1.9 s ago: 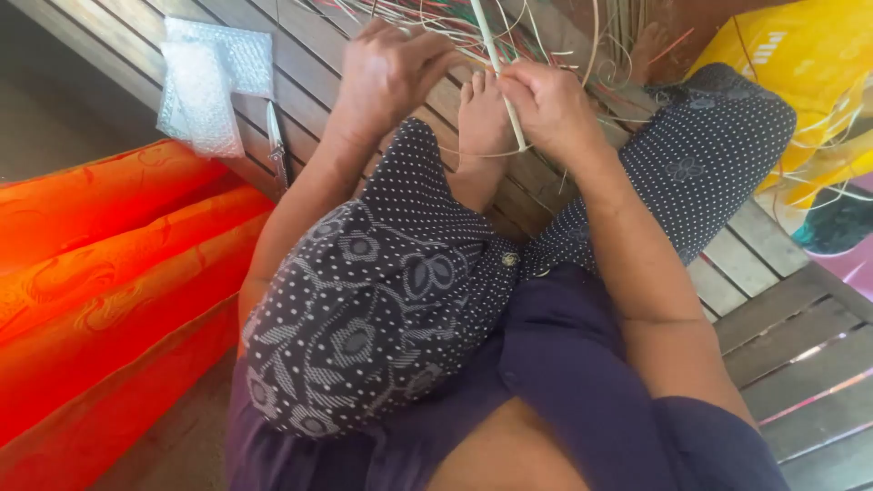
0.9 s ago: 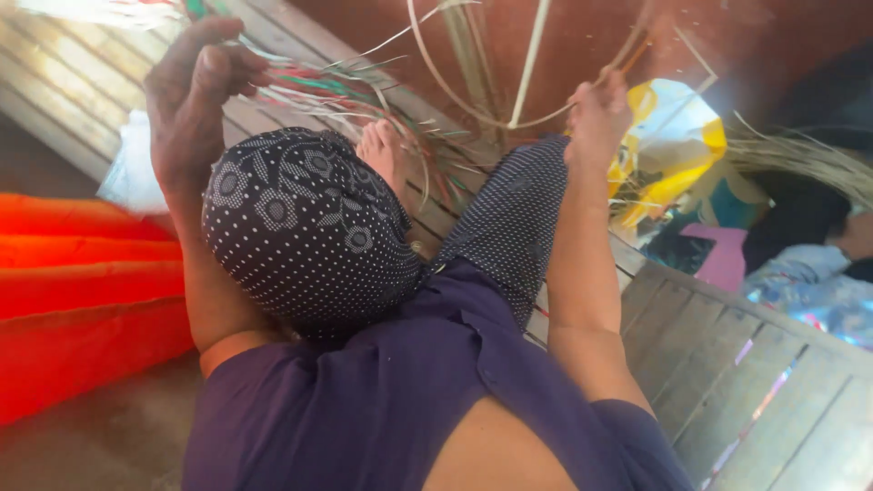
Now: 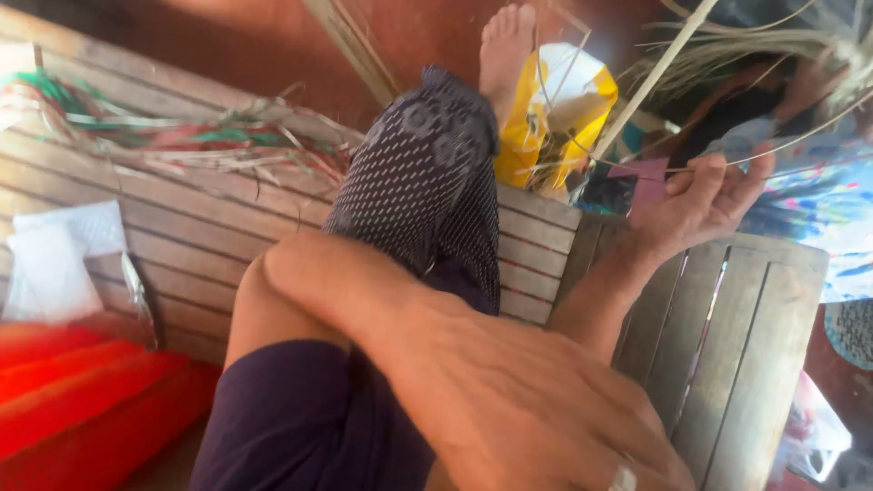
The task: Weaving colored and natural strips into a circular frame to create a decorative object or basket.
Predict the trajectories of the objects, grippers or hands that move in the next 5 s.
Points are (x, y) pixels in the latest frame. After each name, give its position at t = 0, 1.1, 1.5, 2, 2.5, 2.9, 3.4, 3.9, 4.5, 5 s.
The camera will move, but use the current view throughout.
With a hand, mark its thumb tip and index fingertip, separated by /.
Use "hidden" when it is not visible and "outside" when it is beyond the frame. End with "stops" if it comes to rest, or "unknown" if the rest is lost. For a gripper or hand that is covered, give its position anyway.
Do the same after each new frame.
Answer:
circular bamboo hoop frame with crossbar: (682, 41) (395, 122) (424, 140) (434, 137) (412, 136) (411, 57) (451, 117) (438, 129) (434, 127) (432, 123)
thin red weaving strip: hidden (492, 175) (472, 164) (523, 146) (585, 125) (644, 105) (413, 10) (405, 41) stops
left hand: (528, 303)/(545, 284) (389, 185)/(394, 166) (392, 203)/(405, 194) (388, 213)/(401, 213) (381, 204)/(394, 202) (356, 130)/(376, 116) (386, 169)/(406, 155) (403, 139)/(412, 134) stops
right hand: (720, 160)/(766, 151) (466, 197)/(490, 174) (475, 193)/(473, 196) (489, 82)/(499, 69) (514, 96)/(506, 94) (617, 134)/(612, 133) (440, 26)/(443, 38) (434, 44)/(439, 49) (449, 51)/(448, 60) (455, 58)/(442, 39)

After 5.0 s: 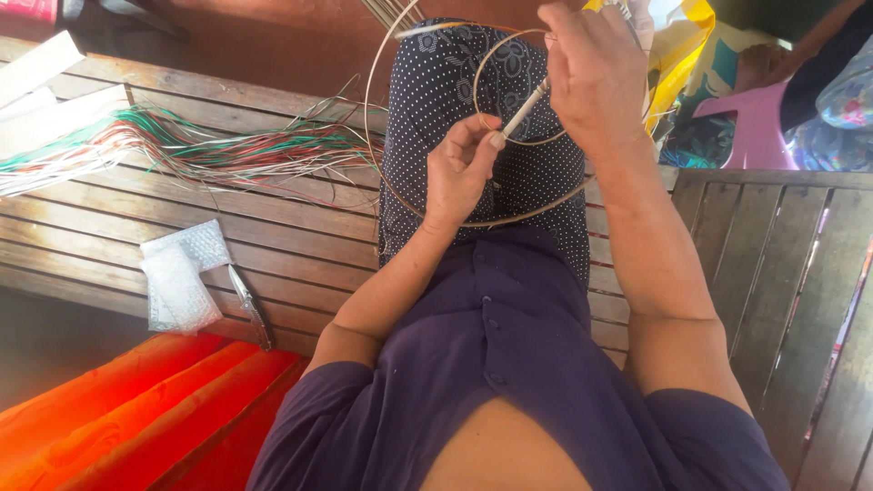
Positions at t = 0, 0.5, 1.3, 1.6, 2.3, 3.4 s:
circular bamboo hoop frame with crossbar: (525, 109) (440, 37) (441, 107) (470, 113) (502, 121) (493, 133)
thin red weaving strip: (498, 29) (813, 21) (519, 206) (531, 201) (422, 173) (408, 156)
left hand: (498, 137)/(500, 125) (419, 79)/(407, 22) (426, 129)/(427, 95) (448, 133)/(448, 95) (323, 125)/(332, 127) (382, 176)/(383, 159)
right hand: (560, 36)/(545, 17) (783, 87)/(741, 87) (438, 193)/(441, 198) (435, 199)/(440, 207) (444, 188)/(441, 193) (425, 155)/(419, 159)

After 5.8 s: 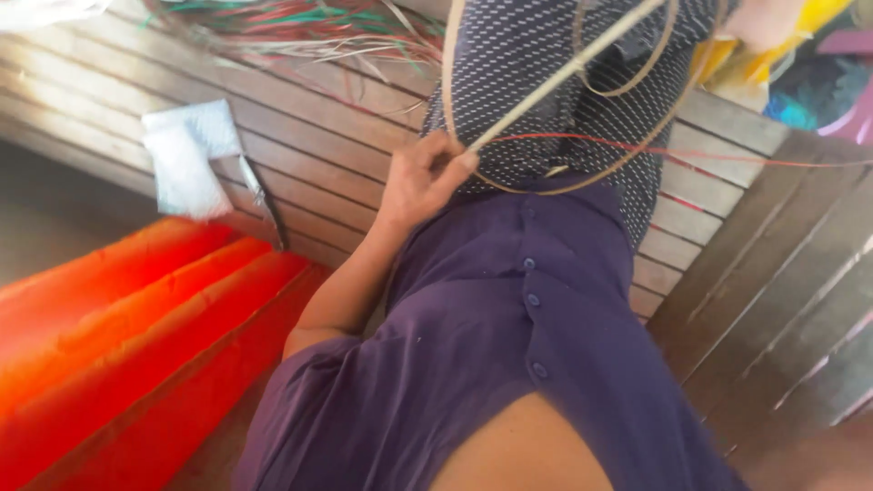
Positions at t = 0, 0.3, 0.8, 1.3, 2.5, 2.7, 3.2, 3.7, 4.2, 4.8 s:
circular bamboo hoop frame with crossbar: (580, 61) (593, 64) (596, 69) (596, 68) (712, 108) (711, 104) (673, 89) (588, 74) (610, 70) (654, 67)
thin red weaving strip: (628, 146) (651, 163) (578, 149) (586, 159) hidden hidden hidden hidden (660, 161) (530, 218)
left hand: (473, 159)/(461, 161) (477, 165)/(462, 156) (290, 121)/(283, 117) (459, 155)/(460, 135) (556, 208)/(562, 198) (549, 210)/(554, 201) (523, 207)/(521, 195) (500, 158)/(493, 160) (515, 140)/(506, 145) (560, 134)/(543, 146)
right hand: (791, 177)/(810, 153) (510, 152)/(504, 122) (484, 149)/(473, 142) (475, 148)/(466, 139) (569, 197)/(577, 188) (562, 197)/(568, 188) (531, 188)/(533, 183) (513, 151)/(506, 145) (533, 153)/(536, 156) (561, 267)/(544, 263)

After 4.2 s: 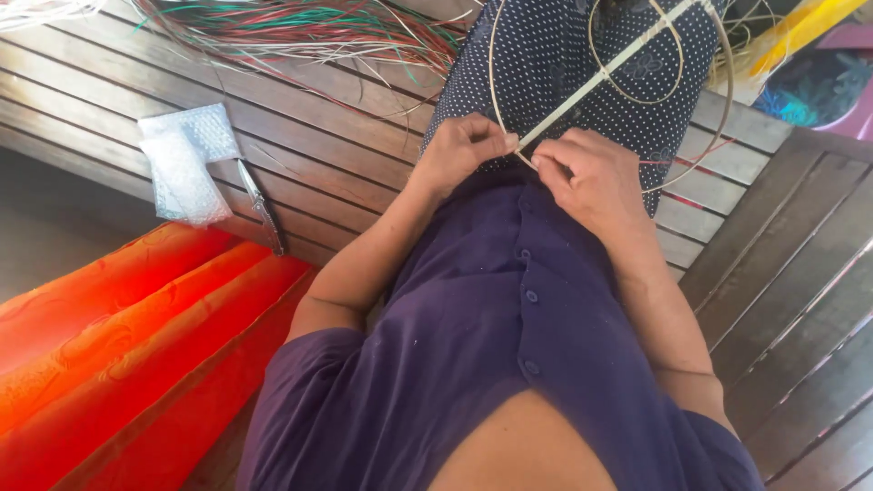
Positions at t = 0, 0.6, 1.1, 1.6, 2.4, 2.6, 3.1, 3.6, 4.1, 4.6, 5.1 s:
circular bamboo hoop frame with crossbar: (610, 68) (658, 64) (651, 60) (648, 66) (650, 60) (648, 55) (618, 66) stops
thin red weaving strip: (662, 161) (531, 221) (622, 181) (584, 121) (611, 74) (618, 75) (679, 94) (628, 82) (639, 96) (640, 104) (630, 97)
left hand: (514, 141)/(505, 145) (560, 134)/(543, 146) (562, 136)/(546, 145) (560, 138)/(550, 142) (578, 132)/(572, 142) (578, 129)/(570, 140) (532, 124)/(526, 137) (531, 130)/(531, 137) (533, 135)/(532, 138) (536, 135)/(533, 137) (528, 122)/(530, 137)
right hand: (533, 154)/(535, 157) (564, 273)/(546, 269) (651, 484)/(647, 473) (666, 138)/(664, 131) (587, 134)/(583, 141) (612, 124)/(603, 135) outside (551, 150)/(555, 129) (524, 167)/(531, 154) (541, 143)/(541, 144) (538, 143)/(543, 142)

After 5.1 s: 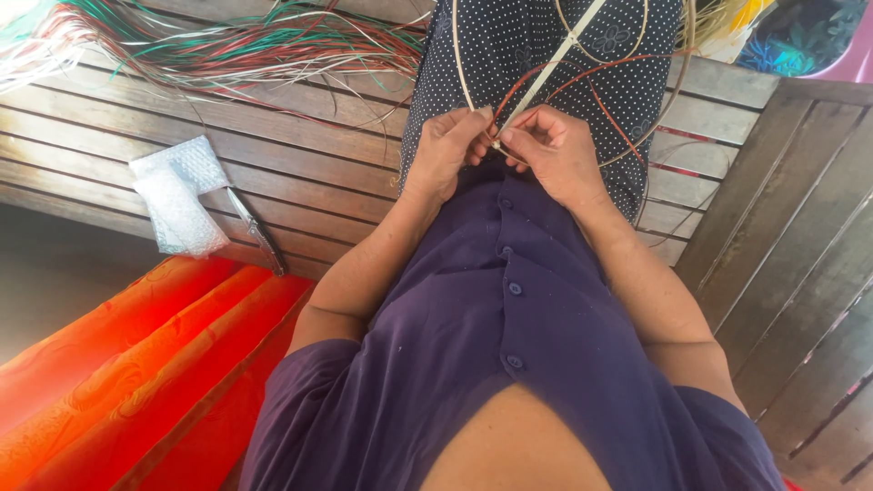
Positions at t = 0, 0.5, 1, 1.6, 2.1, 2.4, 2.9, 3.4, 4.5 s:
circular bamboo hoop frame with crossbar: (572, 41) (573, 36) (606, 33) (595, 90) (593, 88) (594, 78) (554, 55) (519, 51) outside
thin red weaving strip: (587, 75) (596, 116) (564, 115) (576, 110) (579, 109) (570, 81) (526, 51) (444, 112) (449, 44)
left hand: (489, 115)/(495, 129) (500, 138)/(500, 120) (489, 148)/(491, 142) (467, 171)/(470, 166) (465, 167)/(468, 161) (464, 163)/(467, 157) (459, 169)/(459, 153) (457, 181)/(462, 160) (478, 81)/(487, 69)
right hand: (501, 135)/(507, 133) (503, 123)/(506, 121) (550, 75)/(552, 71) outside outside (633, 6)/outside (512, 158)/(509, 116) outside (517, 105)/(509, 118)

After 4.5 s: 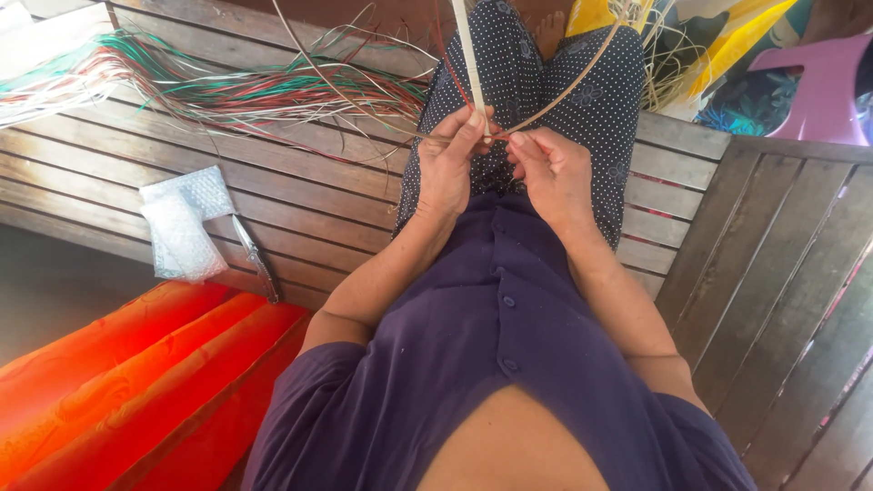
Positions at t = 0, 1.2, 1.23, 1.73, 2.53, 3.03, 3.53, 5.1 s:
circular bamboo hoop frame with crossbar: (461, 20) (524, 31) (512, 33) outside outside outside hidden outside
thin red weaving strip: (457, 85) (563, 27) (559, 23) (512, 85) (600, 138) (564, 141) (547, 137) (515, 145)
left hand: (480, 116)/(487, 107) (498, 150)/(508, 146) (495, 147)/(507, 142) (441, 91)/(449, 83) outside outside outside (445, 43)/(445, 32)
right hand: (514, 134)/(506, 146) (513, 173)/(512, 156) (514, 169)/(513, 153) (518, 175)/(515, 163) (677, 168)/(676, 166) (671, 189)/(666, 187) (663, 249)/(682, 223) (632, 165)/(628, 154)

